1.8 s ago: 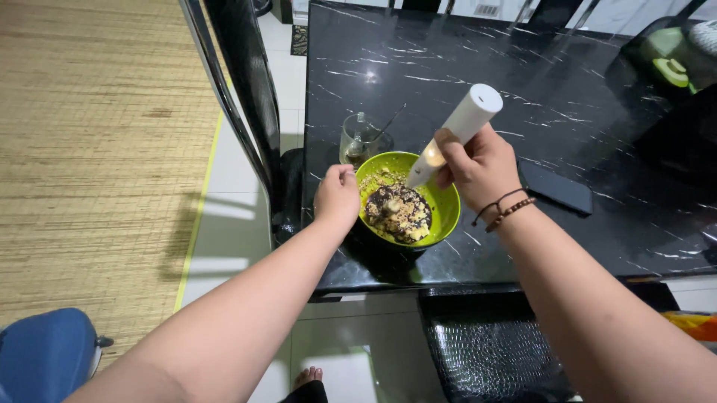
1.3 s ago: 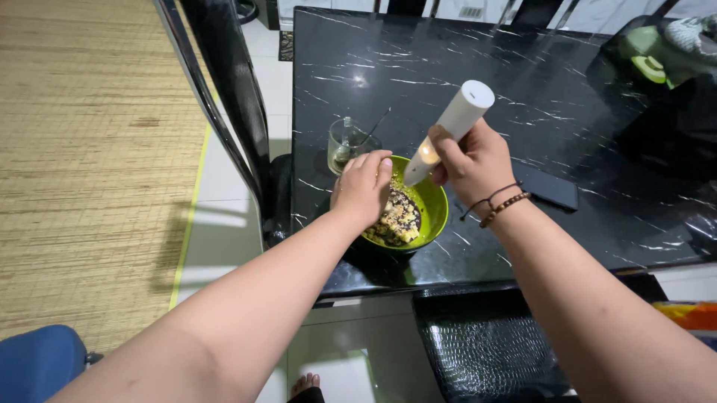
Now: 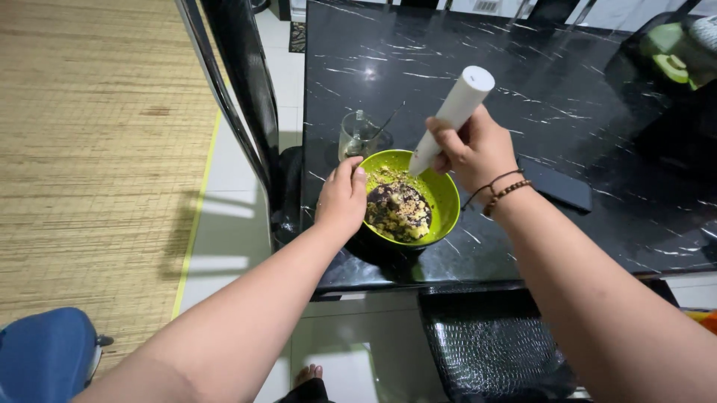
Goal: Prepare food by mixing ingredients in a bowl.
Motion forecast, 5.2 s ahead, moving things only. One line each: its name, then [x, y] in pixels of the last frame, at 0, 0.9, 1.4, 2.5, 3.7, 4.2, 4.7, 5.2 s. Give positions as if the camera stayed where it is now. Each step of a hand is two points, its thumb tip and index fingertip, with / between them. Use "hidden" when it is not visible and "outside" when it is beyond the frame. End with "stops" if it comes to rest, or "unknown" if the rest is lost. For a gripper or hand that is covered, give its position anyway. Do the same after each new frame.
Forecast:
white handheld electric frother: [448, 124] [446, 147] [438, 134] [456, 151] [464, 144] [440, 143] [432, 127] [423, 126]
left hand: [360, 171]/[358, 160] [356, 182]/[357, 164] [356, 180]/[357, 164] [355, 182]/[355, 163] [359, 184]/[359, 166] [359, 185]/[360, 166] [362, 177]/[369, 165] [345, 155]/[362, 151]
right hand: [431, 132]/[439, 123] [418, 165]/[440, 148] [415, 147]/[437, 135] [431, 170]/[448, 153] [438, 159]/[456, 143] [427, 159]/[442, 137] [412, 146]/[425, 122] [405, 143]/[418, 123]

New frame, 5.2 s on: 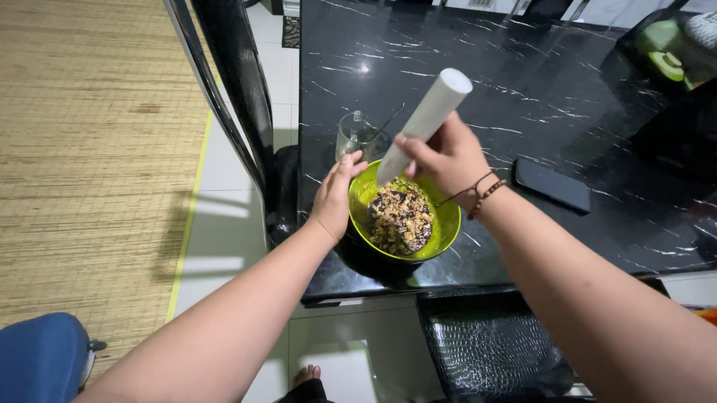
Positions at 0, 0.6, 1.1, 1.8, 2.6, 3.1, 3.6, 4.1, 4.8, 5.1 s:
white handheld electric frother: [421, 129] [448, 129] [429, 141] [443, 145] [484, 139] [456, 158] [455, 167] [471, 153] [451, 151] [439, 154]
left hand: [342, 157]/[360, 153] [264, 133]/[338, 131] [268, 101]/[356, 103] [261, 118]/[335, 122] [291, 125]/[347, 133] [363, 148]/[370, 147] [374, 174]/[386, 158] [402, 181]/[401, 180] [394, 191]/[394, 181] [397, 192]/[391, 182]
right hand: [403, 146]/[416, 125] [424, 148]/[438, 127] [412, 160]/[423, 141] [430, 161]/[440, 138] [451, 153]/[471, 138] [432, 176]/[446, 156] [435, 186]/[449, 165] [450, 159]/[469, 150] [430, 172]/[443, 151] [420, 175]/[434, 154]

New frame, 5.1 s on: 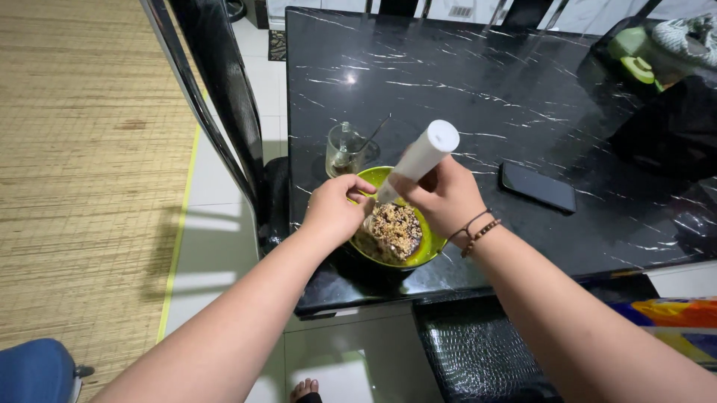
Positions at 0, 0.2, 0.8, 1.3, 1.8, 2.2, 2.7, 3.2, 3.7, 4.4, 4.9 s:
white handheld electric frother: [414, 163] [429, 165] [415, 156] [437, 165] [438, 163] [429, 144] [412, 158] [437, 166] [448, 167] [457, 162] [435, 160]
left hand: [376, 202]/[370, 192] [367, 199]/[372, 191] [351, 198]/[363, 191] [350, 198]/[362, 190] [343, 195]/[357, 186] [335, 181]/[346, 181] [322, 185]/[334, 187] [323, 190]/[334, 192] [324, 191]/[336, 192] [327, 193]/[338, 194] [336, 206]/[325, 202]
right hand: [398, 184]/[410, 164] [407, 184]/[421, 165] [399, 177]/[412, 159] [417, 181]/[428, 162] [418, 179]/[435, 159] [409, 158]/[425, 145] [395, 180]/[407, 156] [423, 180]/[437, 162] [425, 179]/[439, 164] [432, 175]/[446, 162] [416, 171]/[430, 155]

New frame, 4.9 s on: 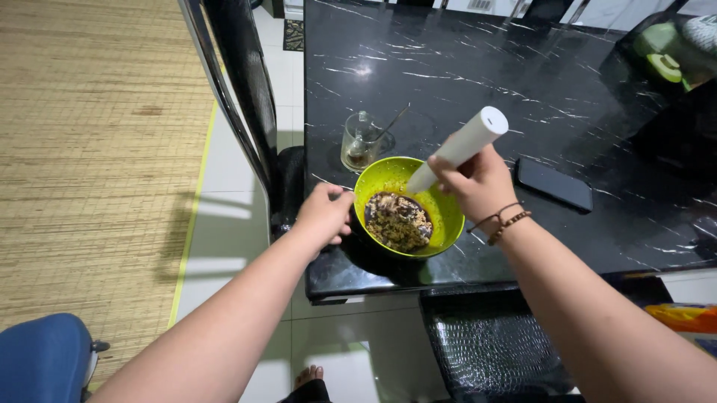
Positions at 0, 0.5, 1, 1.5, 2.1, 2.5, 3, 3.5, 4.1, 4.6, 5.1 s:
green mixing bowl: [409, 208] [406, 207] [392, 209] [325, 185] [291, 95] [324, 56] [334, 43] [342, 33] [350, 57] [354, 62] [348, 63]
white handheld electric frother: [455, 151] [458, 154] [467, 150] [423, 103] [408, 11] outside outside outside [460, 6] [489, 28] [485, 7]
left hand: [352, 196]/[341, 192] [368, 207]/[357, 214] [351, 206]/[350, 221] [277, 183]/[275, 196] [245, 87]/[250, 107] [286, 48]/[285, 70] [285, 26]/[299, 63] [289, 5]/[292, 45] [305, 33]/[290, 56] [309, 44]/[298, 56] [295, 45]/[296, 73]
right hand: [435, 162]/[449, 146] [436, 166]/[449, 151] [442, 160]/[459, 150] [401, 111]/[419, 100] [374, 17]/outside outside outside outside [430, 16]/[447, 0] [458, 33]/[478, 19] [459, 10]/outside

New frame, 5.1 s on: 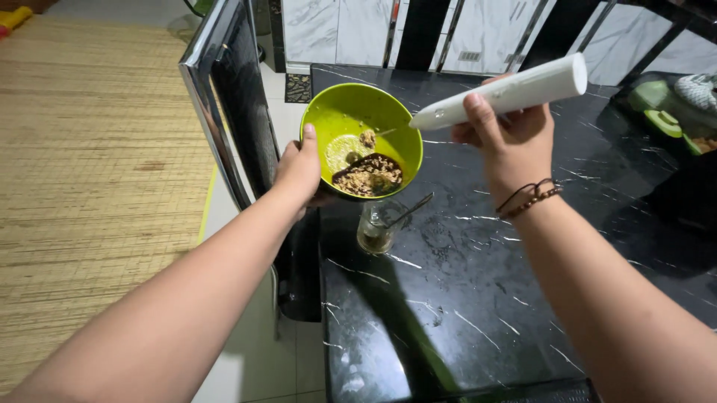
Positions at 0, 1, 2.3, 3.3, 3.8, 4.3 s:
green mixing bowl: [361, 142] [351, 169] [352, 184] [354, 159] [335, 162] [303, 171]
white handheld electric frother: [494, 97] [202, 46] [164, 142] [498, 55] [486, 59] [494, 96]
left hand: [309, 125]/[308, 147] [295, 166]/[294, 157] [297, 159]/[278, 153] [308, 150]/[290, 137] [289, 154]/[272, 137] [259, 170]/[232, 157]
right hand: [469, 101]/[487, 87] [247, 89]/[232, 33] [245, 166]/[210, 121] [523, 40]/[513, 53] [500, 50]/[506, 48] [524, 79]/[535, 71]

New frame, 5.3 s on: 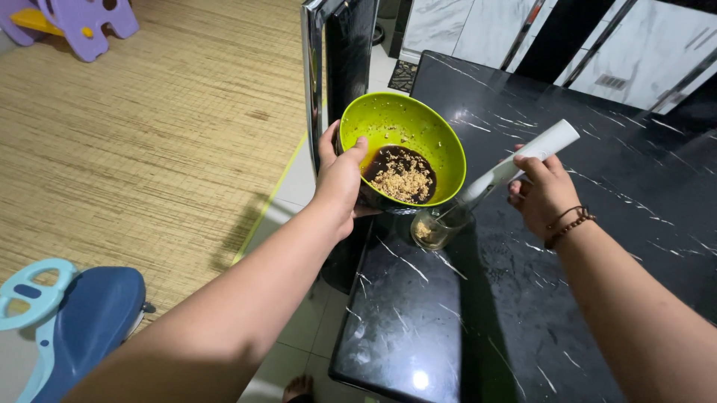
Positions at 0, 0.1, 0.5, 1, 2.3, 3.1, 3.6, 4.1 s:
green mixing bowl: [402, 152] [404, 153] [407, 155] [412, 158] [418, 188] [420, 280] [436, 301] [446, 296]
white handheld electric frother: [516, 165] [517, 165] [518, 157] [518, 157] [518, 157] [502, 148] [505, 152] [520, 116]
metal spoon: [457, 213] [457, 213] [457, 213] [478, 208] [468, 186] [467, 343] stops
left hand: [362, 139]/[343, 124] [364, 139]/[344, 124] [367, 142]/[348, 125] [372, 144]/[354, 125] [366, 165]/[365, 150] [360, 251]/[354, 247] [378, 269]/[369, 268] [418, 230]/[383, 195]
right hand: [519, 160]/[518, 151] [516, 163]/[518, 152] [489, 195]/[496, 202] [488, 192]/[494, 192] [496, 172]/[493, 169] [488, 151]/[487, 149] [471, 166]/[488, 152] [481, 141]/[502, 119]

